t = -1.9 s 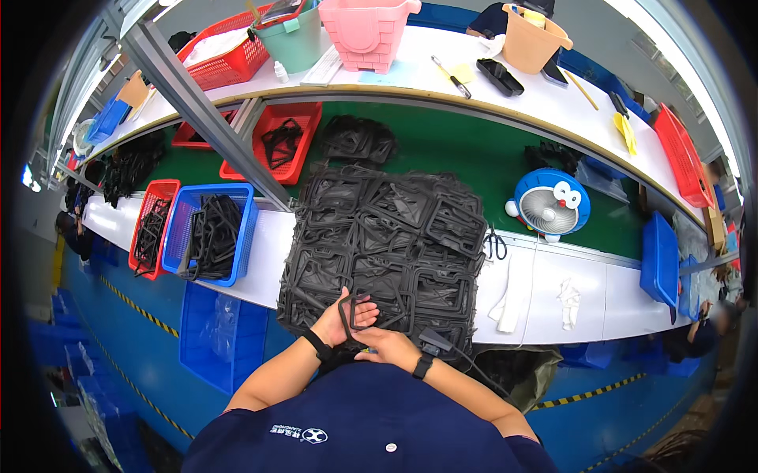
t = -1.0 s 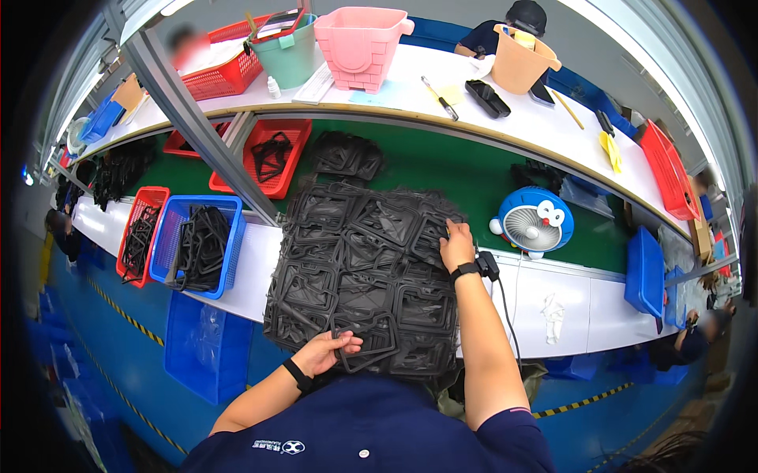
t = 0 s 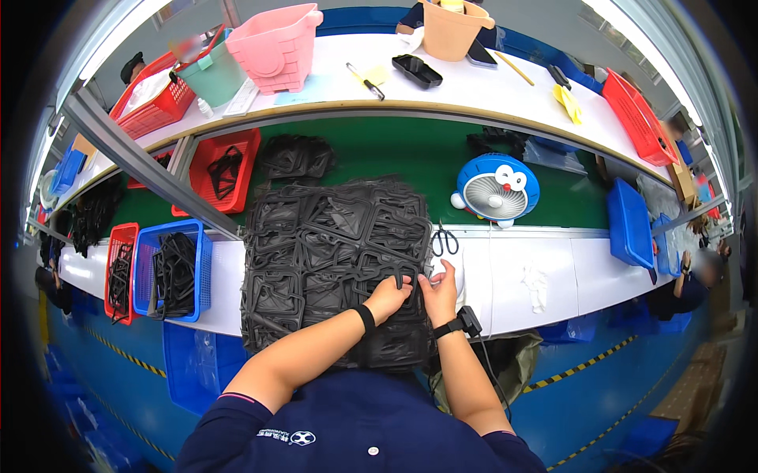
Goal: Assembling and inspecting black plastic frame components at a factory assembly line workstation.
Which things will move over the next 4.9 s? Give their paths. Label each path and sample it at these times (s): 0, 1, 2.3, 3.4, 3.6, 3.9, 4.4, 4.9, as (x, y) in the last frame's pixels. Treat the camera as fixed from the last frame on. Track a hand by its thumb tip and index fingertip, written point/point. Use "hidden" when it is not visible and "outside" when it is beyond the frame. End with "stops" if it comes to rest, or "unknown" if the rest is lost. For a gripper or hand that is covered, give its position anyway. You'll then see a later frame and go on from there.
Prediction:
bunch of black plastic frames: (386, 270) (353, 337) (197, 315) (385, 311) (293, 320) (210, 317) (270, 301) (171, 307)
left hand: (411, 288)/(411, 282) (370, 341)/(379, 341) (157, 341)/(156, 277) (413, 330)/(412, 329) (255, 317)/(270, 307) (250, 310)/(254, 301) (284, 303)/(285, 302) (195, 304)/(197, 277)
right hand: (424, 273)/(434, 268) (420, 340)/(428, 334) (430, 340)/(433, 334) (445, 311)/(446, 310) (447, 309)/(447, 308) (406, 301)/(409, 292) (313, 325)/(316, 309) (317, 296)/(324, 285)

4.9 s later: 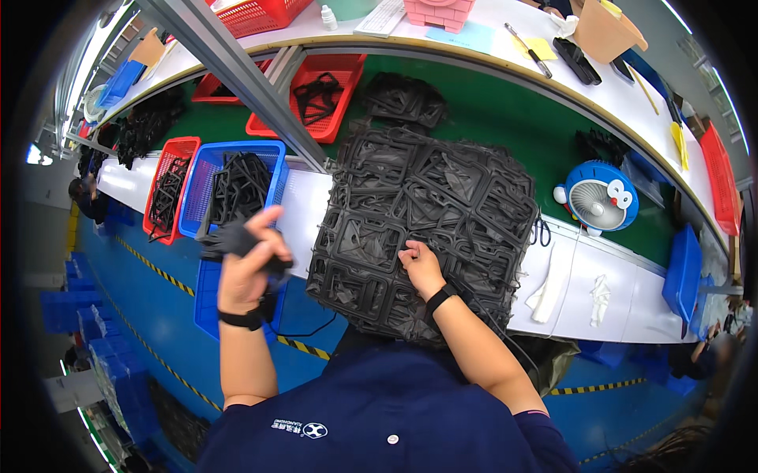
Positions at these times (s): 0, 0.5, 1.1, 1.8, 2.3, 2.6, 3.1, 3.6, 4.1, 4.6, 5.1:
bunch of black plastic frames: (240, 246) (367, 239) (301, 248) (390, 294) (404, 295) (337, 301) (369, 284) (381, 286) (371, 289) (270, 293) (206, 283)
left hand: (275, 247)/(280, 213) (400, 259)/(393, 263) (279, 258)/(283, 251) (426, 321)/(425, 314) (437, 325)/(434, 322) (276, 292)/(288, 278) (401, 302)/(401, 295) (417, 309)/(413, 310) (394, 318)/(393, 310) (223, 291)/(235, 282) (150, 287)/(147, 240)
right hand: (400, 253)/(408, 244) (403, 251)/(406, 252) (400, 246)/(404, 246) (433, 316)/(441, 313) (444, 317)/(447, 316) (473, 314)/(476, 314) (430, 308)/(436, 292) (418, 304)/(422, 302) (401, 313)/(407, 313) (416, 309)/(420, 306) (417, 234)/(414, 231)

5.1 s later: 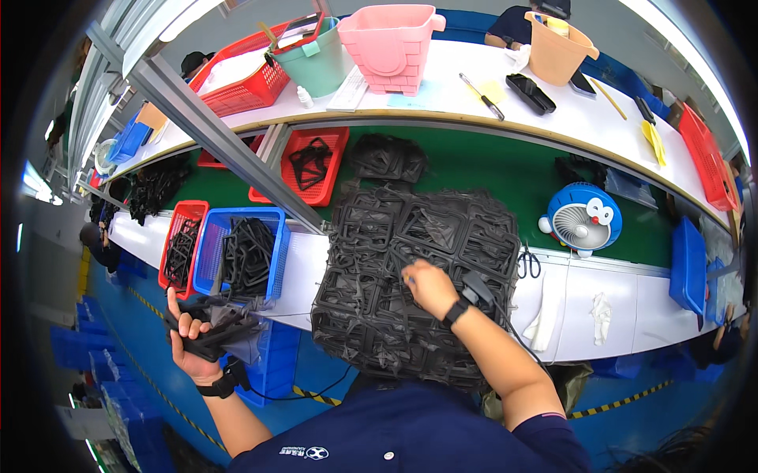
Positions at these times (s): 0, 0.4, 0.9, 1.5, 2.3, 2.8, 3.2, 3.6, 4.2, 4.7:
bunch of black plastic frames: (221, 331) (149, 352) (293, 322) (337, 300) (356, 273) (462, 267) (445, 275) (429, 279) (417, 306) (318, 288)
left hand: (172, 331)/(168, 292) (112, 377)/(98, 332) (318, 327)/(321, 319) (367, 312)/(372, 313) (374, 276)/(373, 281) (496, 289)/(488, 300) (475, 302)/(469, 302) (457, 304)/(459, 304) (414, 302)/(423, 299) (318, 279)/(325, 271)
right hand: (409, 284)/(406, 280) (387, 220)/(389, 208) (374, 333)/(365, 327) (395, 315)/(397, 294) (508, 263)/(516, 263) (500, 296)/(500, 294) (481, 305)/(482, 305) (467, 309)/(468, 306) (511, 299)/(514, 299) (469, 272)/(477, 266)

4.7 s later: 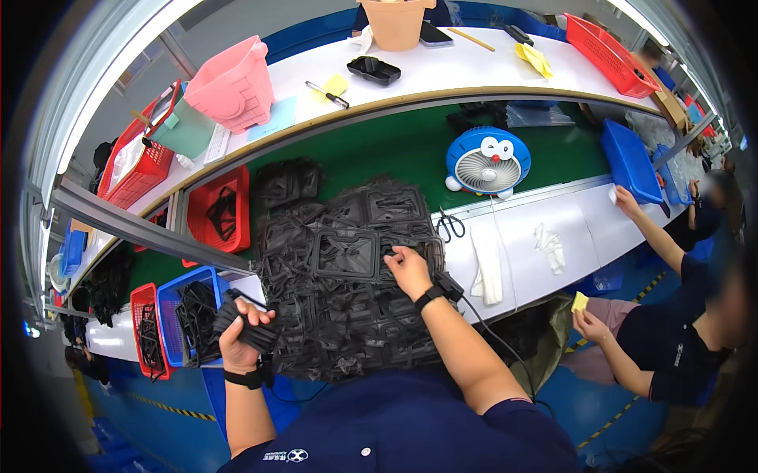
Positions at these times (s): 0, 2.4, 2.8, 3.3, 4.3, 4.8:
bunch of black plastic frames: (245, 322) (239, 221) (303, 161) (371, 170) (360, 169) (360, 169)
black scrap trim strip: hidden (382, 312) (444, 395) (466, 396) hidden hidden
yellow sticky note: (579, 302) (579, 302) (579, 302) (579, 302) (579, 302) (488, 222)
left hand: (242, 314)/(247, 305) (266, 208)/(266, 204) (340, 158)/(341, 162) (389, 158)/(382, 162) (339, 290)/(344, 288) (342, 356)/(344, 349)
right hand: (391, 257)/(398, 248) (411, 326)/(410, 318) (449, 398)/(448, 395) (473, 405)/(474, 399) (547, 351)/(559, 337) (487, 225)/(498, 225)

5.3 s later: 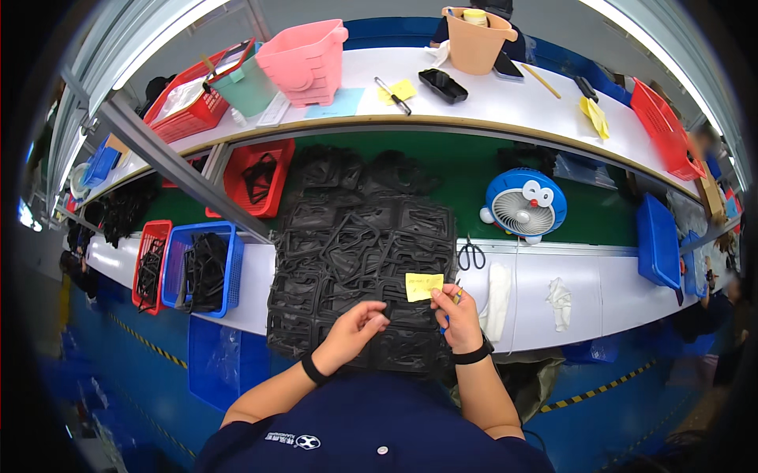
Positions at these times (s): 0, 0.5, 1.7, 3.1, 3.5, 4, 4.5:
yellow sticky note: (423, 286) (382, 337) (433, 289) (433, 115) (439, 96) (477, 107) (430, 90)
left hand: (379, 320)/(384, 311) (379, 323)/(374, 335) (337, 355)/(344, 351) (292, 363)/(317, 369) (300, 344)/(324, 345) (309, 355)/(332, 350) (300, 362)/(327, 360)
right hand: (438, 292)/(438, 290) (395, 321)/(393, 322) (459, 282)/(463, 284) (458, 123)/(464, 130) (460, 95)/(468, 99) (493, 108)/(501, 111) (444, 89)/(449, 95)

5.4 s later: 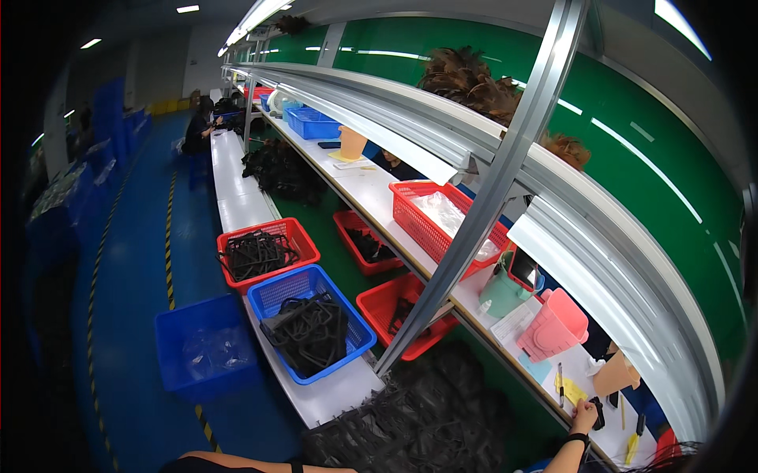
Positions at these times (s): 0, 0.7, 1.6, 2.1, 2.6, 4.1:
yellow sticky note: (576, 395) (573, 390) (574, 404) (573, 405) (588, 399) (565, 383)
left hand: outside outside outside outside outside (391, 431)/(387, 428)
right hand: (581, 399)/(582, 405) (578, 396)/(576, 402) (580, 410)/(579, 416) (573, 412)/(582, 408) (584, 412)/(585, 411) (569, 388)/(570, 388)

